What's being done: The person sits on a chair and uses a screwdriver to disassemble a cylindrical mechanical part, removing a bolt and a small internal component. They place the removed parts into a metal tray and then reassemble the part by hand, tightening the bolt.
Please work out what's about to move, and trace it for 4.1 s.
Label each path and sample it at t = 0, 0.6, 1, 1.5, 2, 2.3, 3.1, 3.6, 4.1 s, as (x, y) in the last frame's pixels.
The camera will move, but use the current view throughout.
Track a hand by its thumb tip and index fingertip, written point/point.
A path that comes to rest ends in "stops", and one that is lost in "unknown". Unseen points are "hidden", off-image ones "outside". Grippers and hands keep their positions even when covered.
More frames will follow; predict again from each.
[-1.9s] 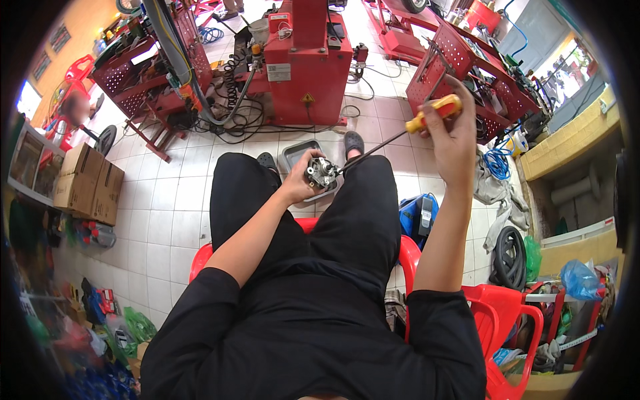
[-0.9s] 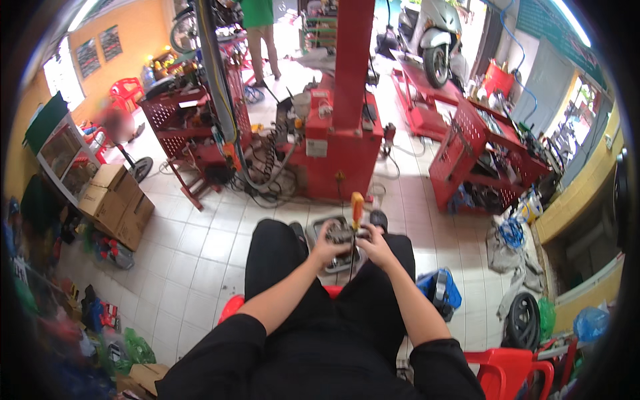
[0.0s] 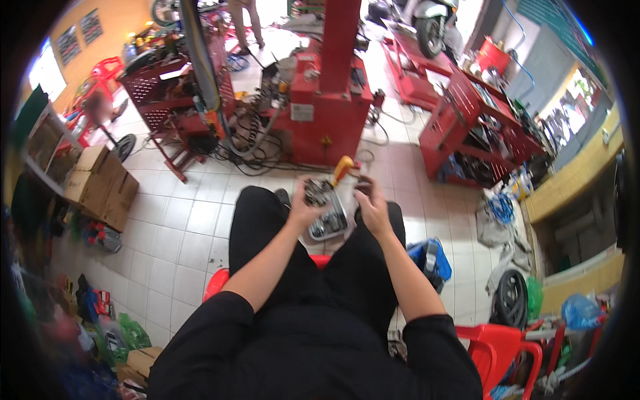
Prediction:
yellow-handled screwdriver: (336, 180) (328, 198) (334, 180) (343, 158) (402, 157) (392, 154) (310, 174) (314, 194) (311, 184)
cylindrical metal motor: (318, 193) (351, 217) (351, 210) (348, 179) (375, 171) (378, 168) (313, 197) (302, 194) (310, 198)
left hand: (332, 205)/(316, 178) (344, 219)/(355, 203) (340, 208)/(349, 197) (323, 189)/(311, 171) (316, 185)/(312, 179) (318, 187)/(314, 182) (307, 183)/(321, 184) (291, 172)/(306, 177) (297, 175)/(317, 183)
right hand: (357, 192)/(361, 177) (364, 222)/(367, 217) (361, 218)/(362, 219) (355, 203)/(357, 202) (366, 196)/(363, 200) (372, 191)/(371, 199) (321, 217)/(323, 223) (322, 231)/(330, 235) (320, 231)/(330, 232)

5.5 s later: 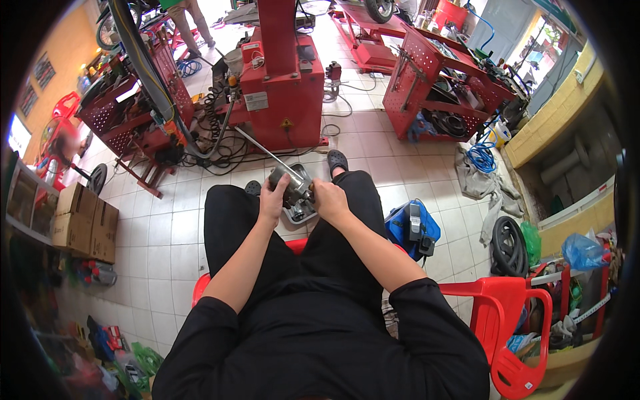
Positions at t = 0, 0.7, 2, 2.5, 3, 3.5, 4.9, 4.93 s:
yellow-handled screwdriver: (282, 164) (291, 168) (292, 182) (283, 182) stops
cylindrical metal motor: (288, 184) (284, 177) (258, 178) stops
left hand: (285, 174)/(286, 174) (267, 171)/(280, 168) (237, 171)/(256, 166) (235, 174)/(258, 167) stops
right hand: (317, 195)/(317, 189) (300, 194)/(305, 192) (313, 174)/(307, 202) (371, 139)/(362, 166) (372, 140)/(360, 164) (320, 180)/(343, 138) (293, 193)/(297, 185) (293, 194)/(296, 187)

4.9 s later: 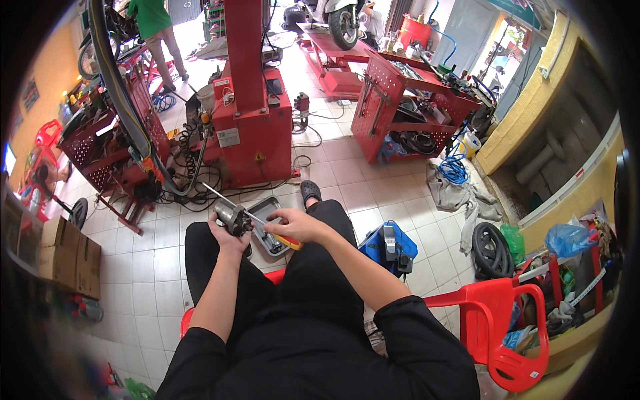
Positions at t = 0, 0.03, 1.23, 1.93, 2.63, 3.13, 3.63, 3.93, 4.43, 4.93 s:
yellow-handled screwdriver: (257, 221) (257, 220) (266, 221) (293, 212) (291, 190) (278, 179) (270, 172) (272, 179) (273, 181) (277, 194)
cylindrical metal motor: (233, 218) (233, 217) (230, 219) (223, 219) (238, 205) (246, 196) (256, 212) (259, 220) (259, 224) (260, 226)
left hand: (213, 212)/(235, 207) (213, 212)/(235, 206) (210, 214)/(226, 206) (202, 215)/(214, 209) (222, 192)/(234, 196) (245, 185)/(239, 197) (259, 206)/(248, 216) (264, 217)/(253, 227) (265, 221)/(253, 231) (266, 224)/(253, 233)
right hand: (267, 227)/(271, 219) (266, 228)/(270, 221) (284, 233)/(289, 225) (317, 223)/(320, 213) (310, 200)/(311, 195) (298, 206)/(296, 205) (290, 210)/(295, 208) (294, 228)/(299, 228) (295, 236)/(300, 235) (300, 244)/(303, 243)

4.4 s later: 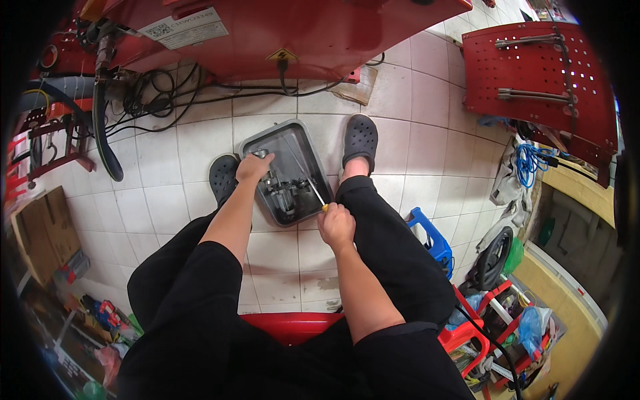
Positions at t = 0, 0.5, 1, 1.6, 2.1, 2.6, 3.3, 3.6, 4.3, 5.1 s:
cylindrical metal motor: (264, 164) (266, 166) (269, 168) (268, 169) (268, 169) (269, 167) (280, 153) (298, 151) (317, 155) (310, 231)
metal assembly with long bolt: (282, 199) (282, 199) (282, 199) (282, 199) (283, 195) (285, 195) (328, 169) (331, 168) (333, 161) (322, 190)
metal tray: (286, 174) (286, 174) (286, 174) (285, 173) (284, 174) (285, 172) (287, 172) (290, 171) (297, 167) (296, 184)
left hand: (274, 155)/(252, 161) (275, 158)/(252, 163) (276, 163)/(253, 164) (256, 153)/(250, 160) (253, 166)/(249, 171) (272, 182)/(267, 171) (286, 168)/(280, 163) (299, 169)/(298, 163) (306, 181)/(303, 160) (275, 184)/(266, 157)
right hand: (321, 216)/(330, 212) (324, 208)/(327, 207) (322, 204)/(327, 201) (306, 195)/(315, 191) (280, 205)/(289, 203) (281, 207)/(291, 203) (320, 179)/(326, 182) (328, 177)/(330, 180) (327, 170)/(330, 173) (322, 214)/(332, 203)

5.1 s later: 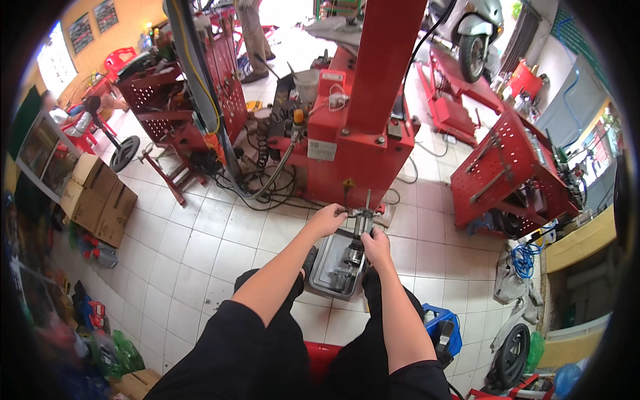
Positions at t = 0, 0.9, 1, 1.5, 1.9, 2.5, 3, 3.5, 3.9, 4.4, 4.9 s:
metal assembly with long bolt: (364, 224) (370, 303) (371, 305) (348, 300) (346, 299) (334, 299) (343, 299) (346, 300) (345, 302) (344, 297) (344, 350)
left hand: (345, 217)/(340, 212) (325, 292)/(336, 290) (331, 295)/(341, 292) (345, 343)/(340, 291) (347, 337)/(336, 287) (349, 311)/(340, 291) (353, 316)/(342, 299) (337, 311)/(334, 289) (334, 310)/(335, 294) (336, 308)/(335, 294) (340, 352)/(331, 337)
right hand: (363, 236)/(367, 240) (373, 313)/(371, 309) (372, 317)/(369, 311) (350, 311)/(345, 304) (348, 310)/(344, 304) (341, 319)/(344, 306) (369, 299)/(363, 308) (358, 311)/(365, 308) (352, 310)/(356, 302) (354, 304)/(357, 298) (367, 372)/(370, 355)

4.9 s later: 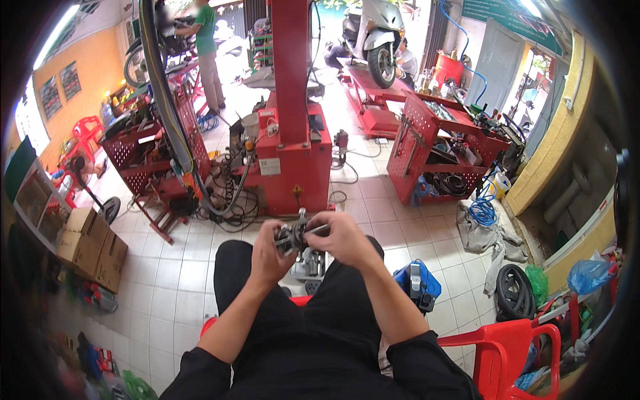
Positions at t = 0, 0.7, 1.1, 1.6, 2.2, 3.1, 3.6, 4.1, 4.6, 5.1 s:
metal assembly with long bolt: (294, 236) (301, 250) (304, 253) (306, 251) (304, 250) (302, 249) stops
left hand: (297, 249)/(283, 227) (285, 264)/(291, 235) (285, 266)/(292, 239) (287, 268)/(295, 242) (281, 264)/(287, 238) (281, 263)/(286, 236) (278, 262)/(283, 236) stops
right hand: (308, 236)/(309, 230) (330, 256)/(330, 244) (330, 259)/(330, 245) (332, 257)/(331, 242) (333, 254)/(325, 243) (335, 254)/(322, 243) (334, 256)/(322, 246) (333, 253)/(321, 245) stops

